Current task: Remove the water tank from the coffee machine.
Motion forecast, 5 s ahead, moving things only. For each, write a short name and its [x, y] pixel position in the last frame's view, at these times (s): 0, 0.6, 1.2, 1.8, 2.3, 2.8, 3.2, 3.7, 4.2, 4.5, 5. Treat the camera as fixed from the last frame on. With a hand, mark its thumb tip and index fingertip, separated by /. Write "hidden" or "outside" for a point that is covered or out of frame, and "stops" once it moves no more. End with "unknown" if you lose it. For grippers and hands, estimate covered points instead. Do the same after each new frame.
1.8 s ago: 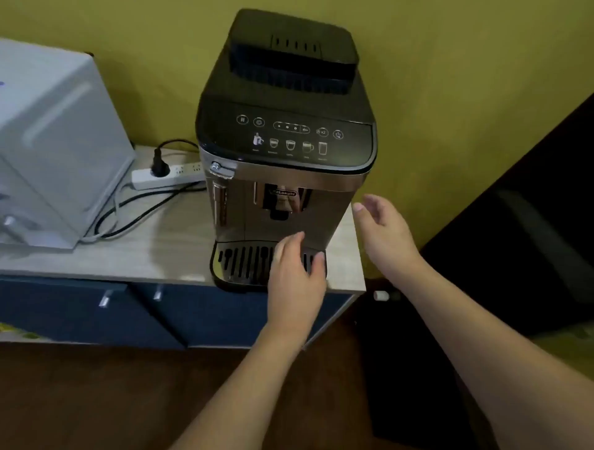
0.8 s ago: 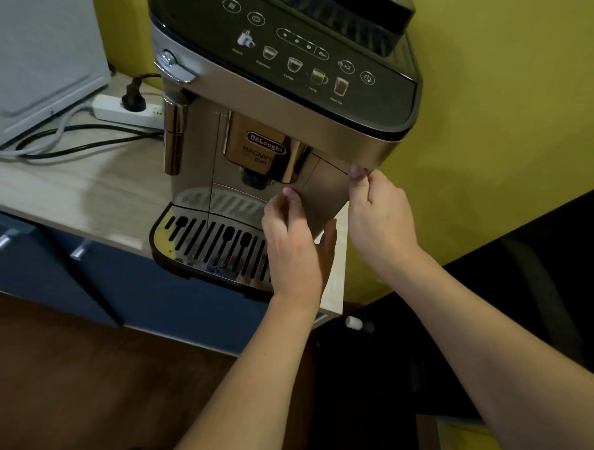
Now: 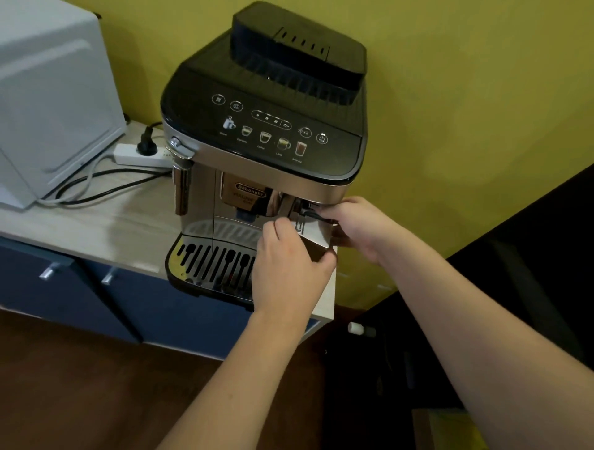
clear water tank with silver front: [316, 232] [314, 237] [309, 246] [303, 271] [295, 373] [391, 270] [362, 217] [366, 223] stops
long transparent water tank lid: [311, 212] [312, 217] [309, 223] [306, 241] [307, 329] [399, 234] [364, 199] [378, 178] [388, 173] outside outside
left hand: [332, 246]/[289, 217] [326, 252]/[289, 229] [322, 269]/[285, 244] [317, 309]/[279, 276] outside/[260, 389] [405, 352]/[344, 268] [370, 268]/[327, 232] [376, 205]/[372, 199] [384, 177]/[381, 180] outside/[514, 10] outside
right hand: [316, 211]/[315, 215] [320, 216]/[312, 218] [317, 228]/[310, 236] [313, 260]/[316, 274] [299, 368]/[297, 390] [386, 279]/[375, 290] [357, 238]/[347, 238] [378, 213]/[372, 209] [392, 186]/[390, 188] outside outside

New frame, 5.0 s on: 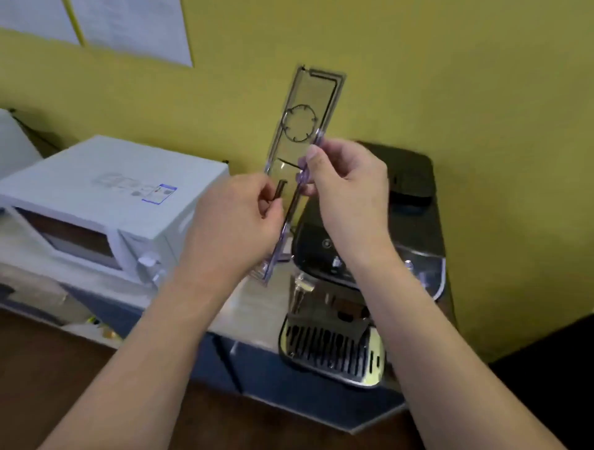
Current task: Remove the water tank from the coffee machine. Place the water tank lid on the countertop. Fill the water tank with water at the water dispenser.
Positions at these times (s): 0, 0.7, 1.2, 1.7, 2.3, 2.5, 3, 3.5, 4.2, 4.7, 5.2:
clear water tank with silver front: [453, 318] [453, 318] [453, 318] [437, 299] [457, 319] [503, 343] outside outside outside outside outside
long transparent water tank lid: [287, 176] [257, 286] [251, 304] [251, 304] [251, 304] [251, 304] [251, 304] hidden hidden hidden hidden
left hand: [277, 201]/[274, 203] [247, 295]/[245, 294] [356, 412]/[333, 408] [476, 360]/[431, 310] [462, 369]/[433, 330] [484, 392]/[461, 351] outside outside unknown
right hand: [311, 151]/[302, 150] [264, 302]/[259, 295] [367, 417]/[356, 409] [474, 324]/[446, 283] [462, 330]/[435, 296] [510, 361]/[482, 315] outside outside outside outside outside

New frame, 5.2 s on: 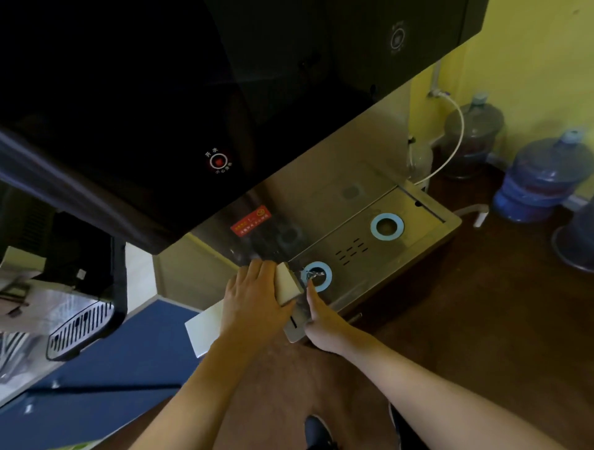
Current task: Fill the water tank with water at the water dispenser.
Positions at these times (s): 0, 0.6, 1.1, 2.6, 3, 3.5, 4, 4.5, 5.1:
clear water tank with silver front: [283, 292] [288, 281] [302, 276] [384, 165] [385, 167] [383, 171] [386, 170] stops
left hand: [298, 296]/[276, 267] [312, 289]/[305, 251] [319, 279]/[297, 244] [375, 173]/[338, 177] stops
right hand: [310, 326]/[310, 279] [304, 314]/[296, 289] [331, 288]/[330, 259] [425, 104]/[403, 27] [427, 102]/[410, 20] [428, 100]/[409, 19] stops

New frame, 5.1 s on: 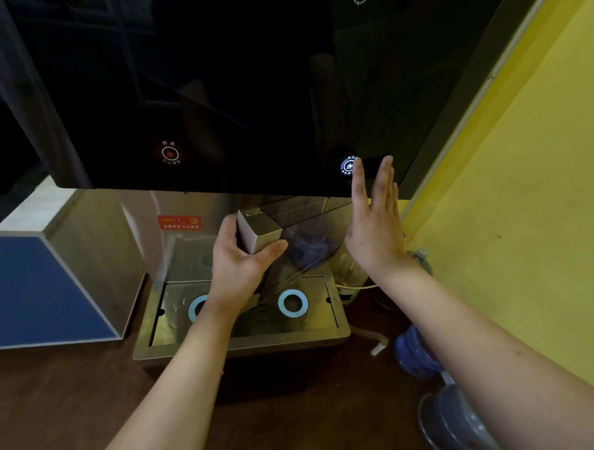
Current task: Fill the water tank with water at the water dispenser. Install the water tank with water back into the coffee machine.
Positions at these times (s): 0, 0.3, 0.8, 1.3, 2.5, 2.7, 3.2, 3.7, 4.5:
clear water tank with silver front: [293, 244] [293, 244] [283, 251] [159, 295] outside [9, 147] [27, 156] [13, 184] [13, 184]
left hand: [284, 241]/[258, 225] [282, 242]/[258, 227] [268, 254]/[245, 230] [90, 315]/[82, 265] outside outside [3, 166]/outside outside outside
right hand: [357, 219]/[362, 160] [355, 221]/[357, 162] [312, 248]/[308, 201] [176, 301]/[174, 240] outside [23, 136]/outside [32, 135]/[7, 134] outside outside

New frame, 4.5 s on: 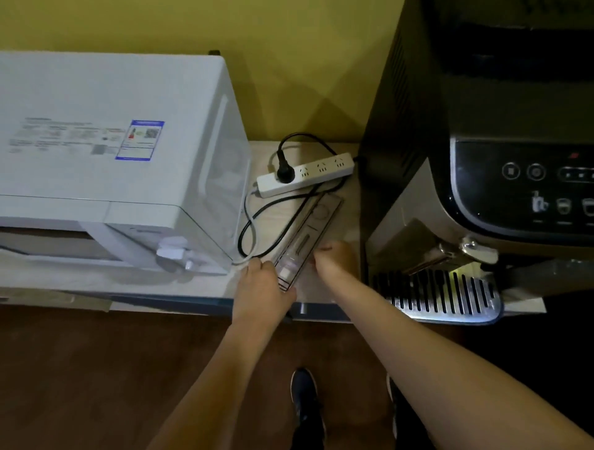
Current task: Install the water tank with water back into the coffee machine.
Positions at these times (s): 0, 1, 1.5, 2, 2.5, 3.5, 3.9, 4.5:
clear water tank with silver front: [548, 278] [548, 278] [548, 278] [553, 197] [580, 207] outside outside [590, 295]
long transparent water tank lid: [304, 241] outside outside outside outside outside outside outside
left hand: [293, 285]/[273, 267] outside outside outside/[575, 209] outside outside outside outside
right hand: [315, 249]/[314, 251] outside outside outside outside outside outside outside/[578, 274]

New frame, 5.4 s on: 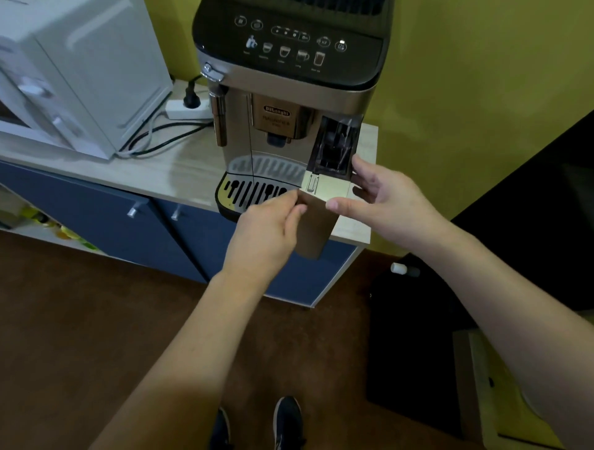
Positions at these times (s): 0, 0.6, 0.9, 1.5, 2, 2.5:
clear water tank with silver front: [329, 186] [325, 175] [326, 168] [332, 149] stops
long transparent water tank lid: [337, 144] [336, 137] [339, 127] hidden hidden hidden
left hand: [299, 204]/[301, 202] [304, 182]/[309, 182] [311, 158]/[317, 151] [303, 153]/[302, 159] [324, 130]/[315, 142] [327, 129]/[312, 157]
right hand: [324, 206]/[351, 153] [332, 180]/[363, 129] [338, 154]/[372, 112] [356, 124]/[361, 115] [351, 123]/[358, 112] [350, 124]/[359, 113]

